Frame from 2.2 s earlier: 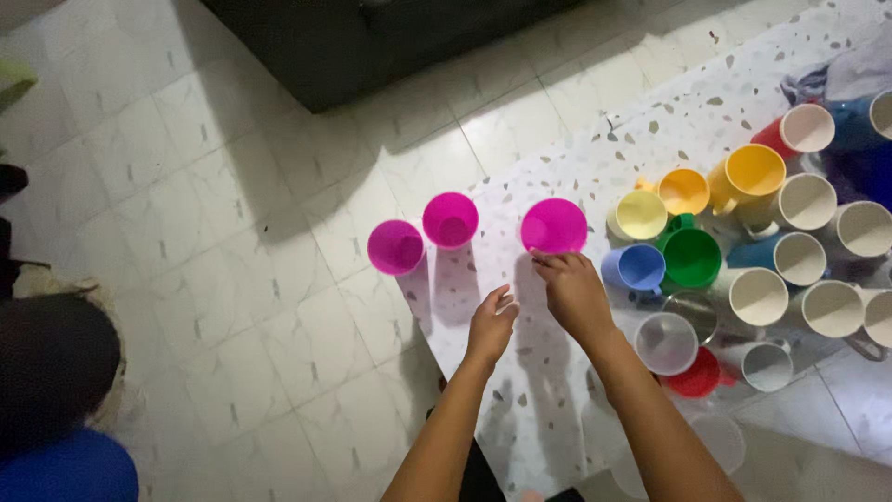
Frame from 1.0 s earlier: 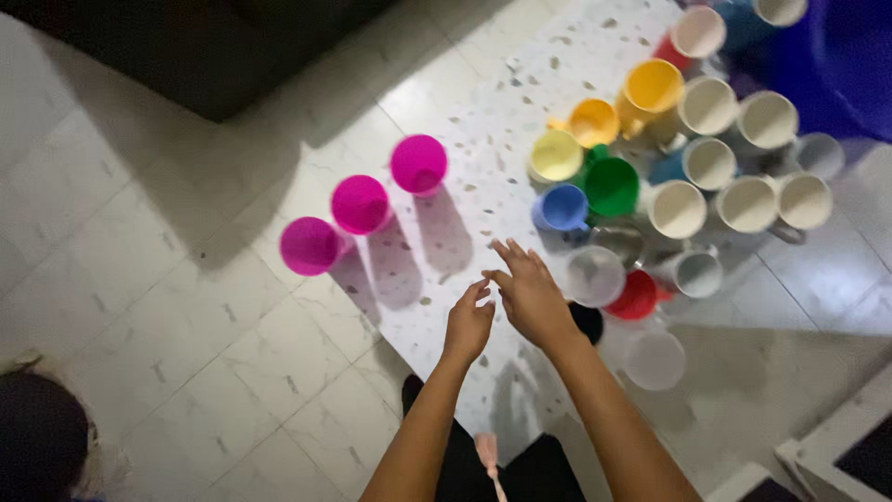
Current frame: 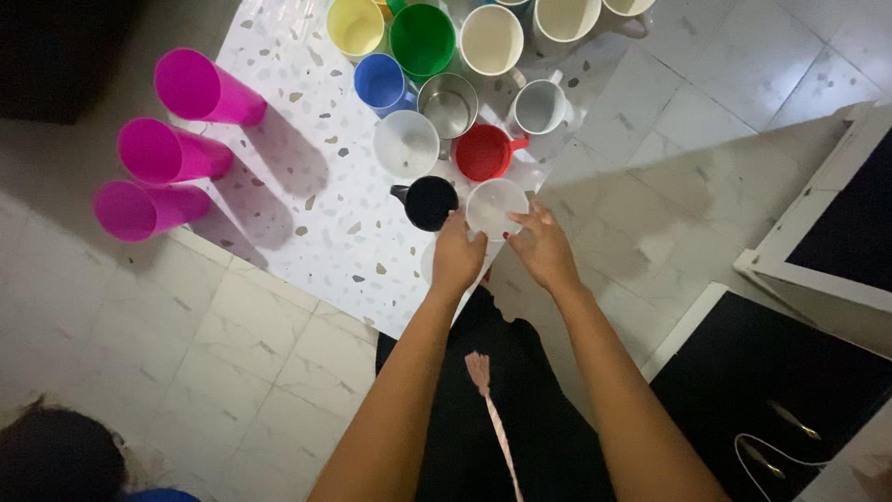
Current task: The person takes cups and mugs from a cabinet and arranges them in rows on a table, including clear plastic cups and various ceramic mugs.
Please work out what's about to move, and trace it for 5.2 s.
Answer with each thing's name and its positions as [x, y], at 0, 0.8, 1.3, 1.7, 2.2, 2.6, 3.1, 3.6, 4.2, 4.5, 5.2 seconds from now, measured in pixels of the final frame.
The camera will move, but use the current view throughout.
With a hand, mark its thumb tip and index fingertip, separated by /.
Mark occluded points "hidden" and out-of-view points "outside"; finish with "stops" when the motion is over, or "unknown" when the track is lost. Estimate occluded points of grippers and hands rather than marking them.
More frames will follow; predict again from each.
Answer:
pink plastic tumbler: [137, 209] [137, 209] [137, 209] [137, 209] [137, 209] [137, 209] [137, 209] [192, 197] [203, 223] [215, 223] [209, 218]
clear plastic tumbler: [496, 209] [482, 158] [220, 211] [226, 247] [216, 233] [224, 232] [239, 225] [79, 173] [139, 190] [143, 195] [132, 194]
left hand: [482, 234]/[471, 208] [448, 208]/[410, 158] [202, 272]/[183, 243] [220, 282]/[218, 272] [213, 261]/[208, 251] [218, 264]/[218, 256] [179, 249]/[208, 250] [207, 206]/[210, 215] [225, 241]/[224, 234] [231, 238]/[228, 231] [251, 239]/[255, 238]
right hand: [509, 237]/[512, 210] [517, 173]/[509, 148] [234, 206]/[220, 160] [234, 241]/[221, 215] [228, 218]/[212, 203] [234, 218]/[219, 198] [230, 211]/[229, 197] [40, 145]/[60, 134] [117, 169]/[113, 162] [121, 175]/[114, 168] [144, 159]/[144, 134]

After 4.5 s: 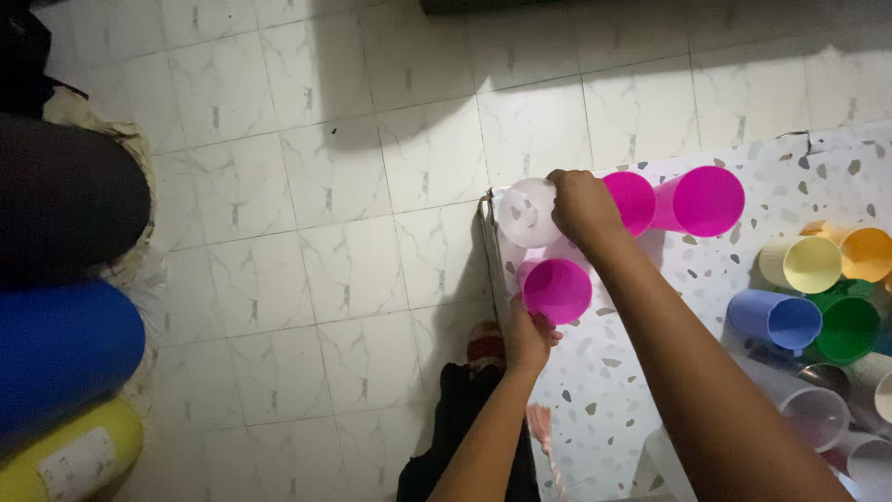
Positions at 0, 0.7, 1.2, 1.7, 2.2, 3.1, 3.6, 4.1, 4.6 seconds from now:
pink plastic tumbler: [556, 291] [542, 266] stops
pink plastic tumbler: [630, 202] [630, 202] [630, 202] [630, 202] [630, 202] [612, 257] [634, 270] [634, 265] [629, 254]
pink plastic tumbler: [704, 202] [704, 202] [704, 202] [704, 202] [704, 202] [704, 202] [704, 202] [704, 202] [712, 172]
clear plastic tumbler: outside outside outside [725, 501] [813, 492] [699, 152] [610, 185] [639, 172] [636, 163]
left hand: [546, 310]/[538, 293] [593, 350]/[567, 332] [680, 451]/[663, 423] [689, 483]/[658, 449] [648, 395]/[644, 380] [617, 317]/[600, 307] [645, 331]/[635, 310] [627, 325]/[619, 301] [623, 318]/[618, 285]
right hand: [563, 203]/[550, 182] [749, 326]/[755, 299] [758, 482]/[773, 466] [697, 488]/[702, 463] [793, 478]/[771, 442] [699, 178]/[702, 147] [629, 188]/[636, 170] [659, 180]/[682, 162] [718, 229]/[714, 201]

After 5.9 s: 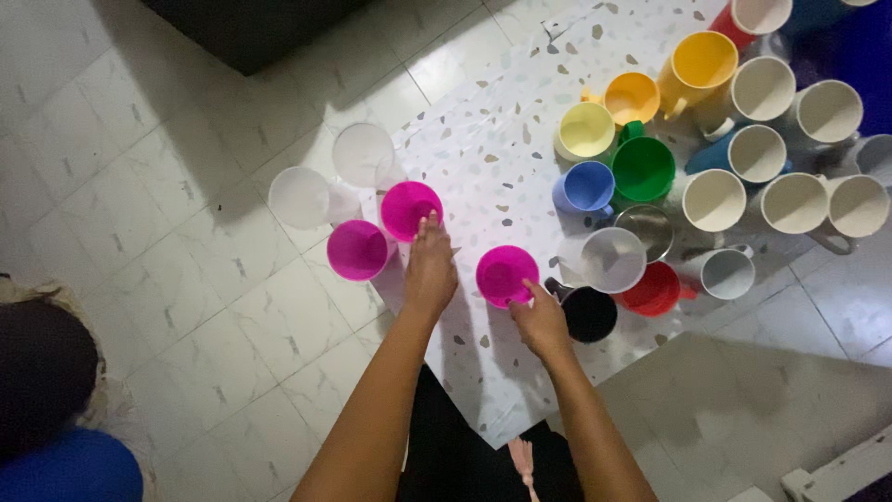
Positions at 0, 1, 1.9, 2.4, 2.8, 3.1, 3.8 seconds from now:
pink plastic tumbler: [411, 211] [425, 191] stops
pink plastic tumbler: [507, 276] [524, 272] [524, 272] [524, 272] [524, 272] [524, 272] [502, 183]
clear plastic tumbler: [610, 259] [627, 250] [453, 80] [430, 80] [419, 83] stops
left hand: [440, 251]/[440, 237] [579, 309]/[585, 276] [439, 204]/[431, 172] [454, 207]/[443, 177] [466, 223]/[449, 189] [470, 218]/[453, 185] [494, 205]/[473, 204]
right hand: [514, 306]/[532, 283] [602, 296]/[594, 274] [472, 136]/[448, 125] [449, 127]/[428, 121] [455, 146]/[463, 135] [449, 173]/[461, 162] [530, 183]/[532, 166]

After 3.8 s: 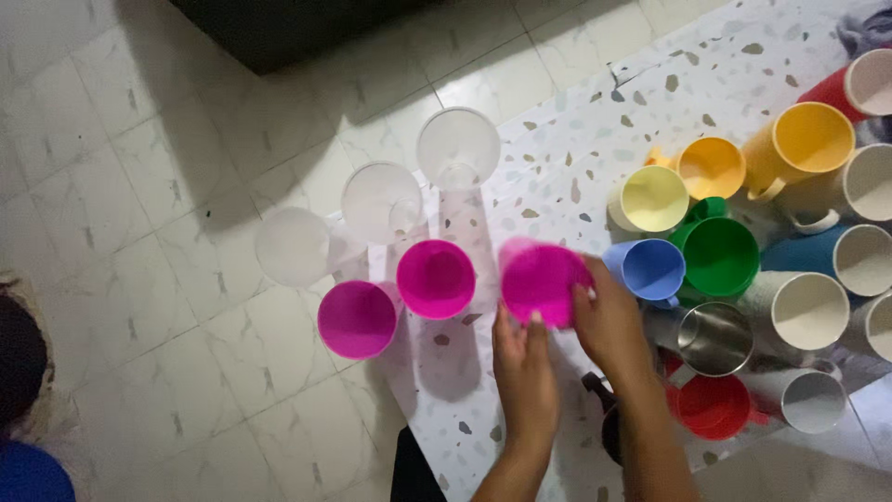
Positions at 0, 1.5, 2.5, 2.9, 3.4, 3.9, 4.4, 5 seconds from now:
pink plastic tumbler: [358, 319] [377, 316] [350, 300] stops
pink plastic tumbler: [435, 279] [437, 270] [424, 265] stops
pink plastic tumbler: [544, 283] [474, 224] [474, 224] [499, 229] [502, 234] [500, 211] stops
mug with black interior and handle: [613, 430] [613, 430] [613, 430] [613, 430] [613, 430] [613, 430] [626, 415] [408, 381]
left hand: [534, 319]/[503, 300] [380, 348]/[367, 323] [427, 352]/[421, 350] [422, 337]/[422, 333] [450, 336]/[445, 331] [570, 375]/[562, 359] [597, 399]/[595, 374] [422, 393]/[419, 407]
right hand: [577, 286]/[579, 260] [467, 295]/[472, 272] [527, 247]/[534, 227] [538, 254]/[542, 231] [536, 253]/[552, 219] [658, 380]/[661, 359] [635, 432]/[636, 427] [473, 392]/[471, 364]

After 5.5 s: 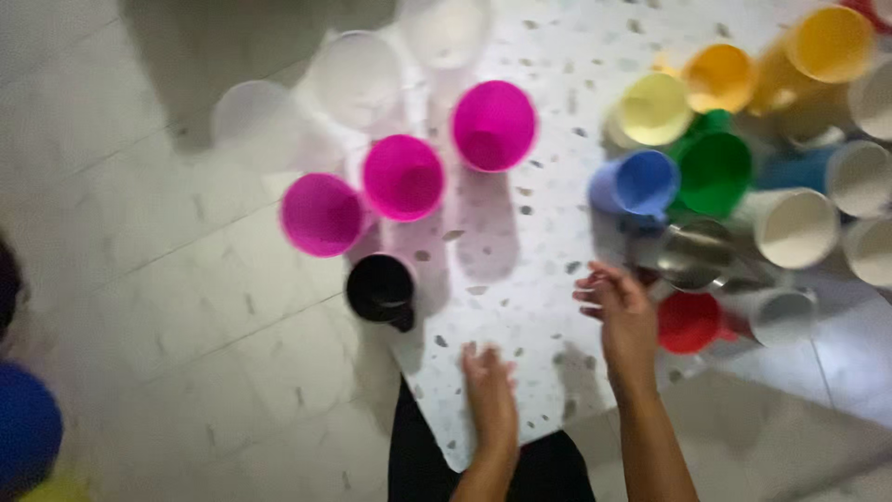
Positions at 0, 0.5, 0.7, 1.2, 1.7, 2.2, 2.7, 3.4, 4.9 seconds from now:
stainless steel mug: [693, 252] [693, 252] [705, 223] [612, 260] [479, 233] [443, 214] stops
left hand: [489, 352]/[472, 349] [662, 270]/[639, 257] [670, 266]/[647, 263] [582, 303]/[582, 312] [491, 284]/[495, 286] [528, 314]/[508, 307] [669, 314]/[662, 293] unknown
right hand: [589, 282]/[581, 266] [741, 315]/[749, 309] [766, 306]/[761, 299] [654, 284]/[647, 271] [552, 291]/[556, 261] [689, 314]/[689, 292] [779, 348]/[782, 316] unknown

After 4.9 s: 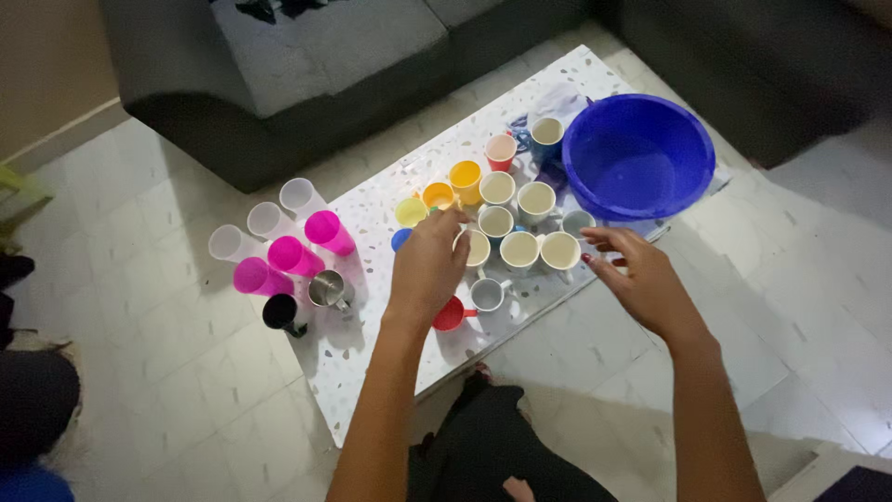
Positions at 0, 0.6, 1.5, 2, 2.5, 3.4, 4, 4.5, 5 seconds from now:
cream ceramic mug: [474, 248] [474, 248] [487, 216] [489, 242] [451, 219] [366, 256] [362, 244] stops
small blue plastic mug: [401, 240] [401, 240] [401, 240] [401, 240] [401, 240] [401, 240] [401, 240] [407, 223] [396, 260]
green plastic mug: [434, 227] [434, 227] [434, 227] [434, 227] [434, 227] [434, 227] [434, 227] [447, 228] [435, 264]
left hand: [468, 235]/[466, 222] [425, 190]/[421, 182] [484, 222]/[470, 222] [484, 257]/[480, 264] [447, 231]/[444, 242] [374, 269]/[372, 276] [413, 251]/[399, 258] [422, 246]/[415, 235] [421, 270]/[417, 279]
right hand: [585, 257]/[582, 231] [519, 199]/[516, 187] [504, 200]/[500, 196] [496, 224]/[491, 211] [457, 206]/[453, 195] [376, 250]/[370, 239] [421, 229]/[418, 220] [455, 241]/[451, 226] [445, 219]/[440, 215]

